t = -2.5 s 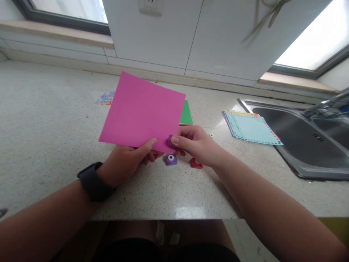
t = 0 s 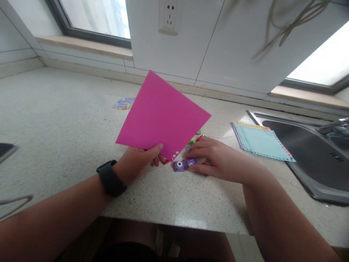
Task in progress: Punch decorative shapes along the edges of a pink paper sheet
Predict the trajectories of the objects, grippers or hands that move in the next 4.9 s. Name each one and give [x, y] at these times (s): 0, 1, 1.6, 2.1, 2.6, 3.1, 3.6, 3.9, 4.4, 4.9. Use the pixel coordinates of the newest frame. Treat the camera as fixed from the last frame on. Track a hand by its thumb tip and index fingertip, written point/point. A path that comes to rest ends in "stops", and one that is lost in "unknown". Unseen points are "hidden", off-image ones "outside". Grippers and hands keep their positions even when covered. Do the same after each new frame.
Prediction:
pink paper sheet: [161, 118] [169, 119] [164, 117] [155, 111] [149, 110] [150, 112] [155, 115] [156, 115] [158, 116] [161, 118]
purple craft punch: [191, 163] [187, 156] [193, 167] stops
red craft punch: [165, 160] [165, 160] [165, 160] [165, 160] [166, 158] [183, 142] [192, 134] [190, 135] [185, 140] [182, 145]
left hand: [164, 145]/[157, 163] [163, 144]/[156, 158] [160, 140]/[156, 156] [156, 136]/[154, 150] [155, 133]/[154, 149] [156, 134]/[154, 149] [159, 138]/[157, 156] [160, 139]/[157, 157] [162, 142]/[158, 159] [165, 143]/[160, 159]
right hand: [190, 169]/[185, 164] [189, 159]/[184, 158] [191, 155]/[187, 157] [198, 139]/[194, 137] [164, 165]/[166, 160] [178, 149]/[179, 144] [192, 133]/[190, 128] [191, 135]/[187, 132] [183, 140]/[180, 141] [179, 142]/[180, 149]

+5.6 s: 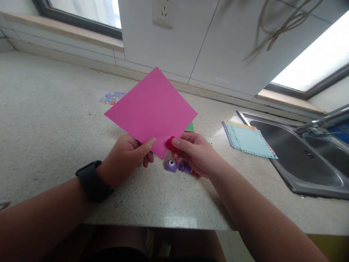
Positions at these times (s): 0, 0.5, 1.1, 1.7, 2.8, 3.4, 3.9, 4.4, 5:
pink paper sheet: [152, 113] [152, 112] [152, 112] [152, 112] [152, 115] [148, 124] [147, 122] [164, 130] [174, 128]
red craft punch: [172, 143] [171, 144] [171, 144] [171, 144] [172, 146] [175, 144] [182, 144] hidden hidden
left hand: [155, 141]/[151, 158] [156, 141]/[151, 158] [157, 141]/[152, 158] [156, 142]/[151, 158] [158, 143]/[153, 159] [156, 142]/[152, 157] [151, 137]/[152, 145] [151, 143]/[156, 140] [157, 142]/[154, 153]
right hand: [169, 140]/[169, 145] [169, 141]/[169, 146] [168, 141]/[169, 146] [168, 139]/[169, 146] [167, 143]/[172, 150] [171, 139]/[174, 146] [179, 142]/[181, 148] unknown

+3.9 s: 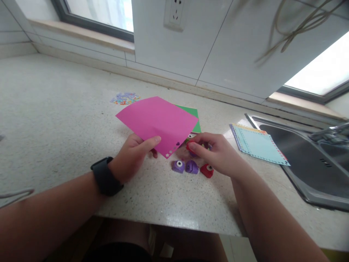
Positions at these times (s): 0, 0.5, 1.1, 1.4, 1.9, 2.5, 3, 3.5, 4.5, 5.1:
pink paper sheet: [158, 123] [174, 131] [183, 130] [184, 128] [184, 128] [189, 123] [194, 121] [189, 123] [161, 115] [160, 115]
red craft punch: [191, 146] hidden hidden hidden hidden [183, 155] stops
green craft punch: hidden hidden hidden hidden hidden hidden hidden hidden [207, 150] [212, 128]
left hand: [161, 138]/[162, 146] [161, 144]/[166, 140] [166, 143]/[163, 153] [165, 140]/[160, 151] [164, 139]/[160, 152] [149, 123]/[172, 152] [141, 114]/[175, 148] [154, 123]/[169, 146] [163, 131]/[158, 143] [162, 133]/[162, 147]

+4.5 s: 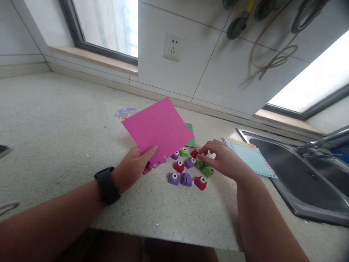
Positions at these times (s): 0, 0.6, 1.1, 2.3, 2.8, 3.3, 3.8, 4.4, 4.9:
green craft punch: [200, 163] [202, 143] [191, 147] [180, 155] [175, 159] stops
left hand: [160, 146]/[155, 156] [159, 147]/[159, 160] [159, 147]/[157, 162] [161, 151]/[156, 169] [162, 153]/[158, 170] [163, 154]/[159, 169] [163, 153]/[158, 169] [162, 154]/[159, 169] [165, 156]/[161, 169]
right hand: [199, 156]/[199, 157] [201, 149]/[205, 141] [193, 147]/[194, 142] [179, 153]/[177, 154] [174, 157]/[173, 160] [172, 158]/[171, 161] [171, 158]/[171, 162] [171, 157]/[171, 162] [171, 161]/[174, 164]

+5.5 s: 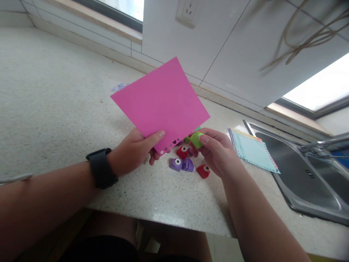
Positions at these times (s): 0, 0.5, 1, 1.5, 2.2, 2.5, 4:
pink paper sheet: [162, 106] [166, 111] [173, 118] [178, 125] [180, 125] stops
green craft punch: [197, 140] [190, 151] [194, 156] [192, 158] stops
left hand: [165, 133]/[162, 146] [164, 134]/[160, 145] [165, 137]/[167, 139] [167, 140]/[175, 136] [166, 141]/[175, 137] [166, 142]/[175, 136] [168, 143]/[173, 141]
right hand: [197, 135]/[192, 140] [187, 153]/[185, 152] [195, 161]/[192, 154] [192, 160]/[194, 156] [207, 156]/[199, 155] [202, 146]/[197, 149] [201, 145]/[194, 145]

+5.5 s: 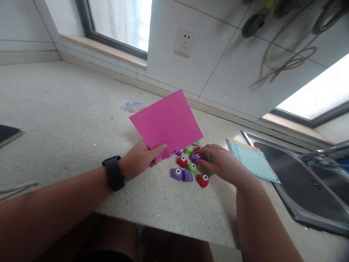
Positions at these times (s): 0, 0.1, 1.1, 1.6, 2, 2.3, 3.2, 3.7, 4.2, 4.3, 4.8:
pink paper sheet: [167, 126] [166, 126] [164, 126] [155, 123] [148, 125] [149, 125] [164, 129] [168, 129] stops
purple craft punch: [195, 156] [195, 157] [215, 139] [232, 142] [230, 148] [228, 150] [201, 149] [188, 153] [183, 154] stops
left hand: [167, 144]/[163, 152] [167, 144]/[163, 152] [167, 146]/[161, 155] [164, 147]/[156, 163] [162, 147]/[154, 161] [163, 147]/[152, 164] [165, 151]/[154, 166] [170, 152]/[164, 162] stops
right hand: [198, 159]/[194, 155] [199, 161]/[194, 155] [214, 146]/[214, 134] [219, 152]/[235, 136] [217, 162]/[233, 143] [215, 163]/[231, 145] [199, 153]/[195, 144] [187, 152]/[184, 156] [182, 152]/[180, 158] stops

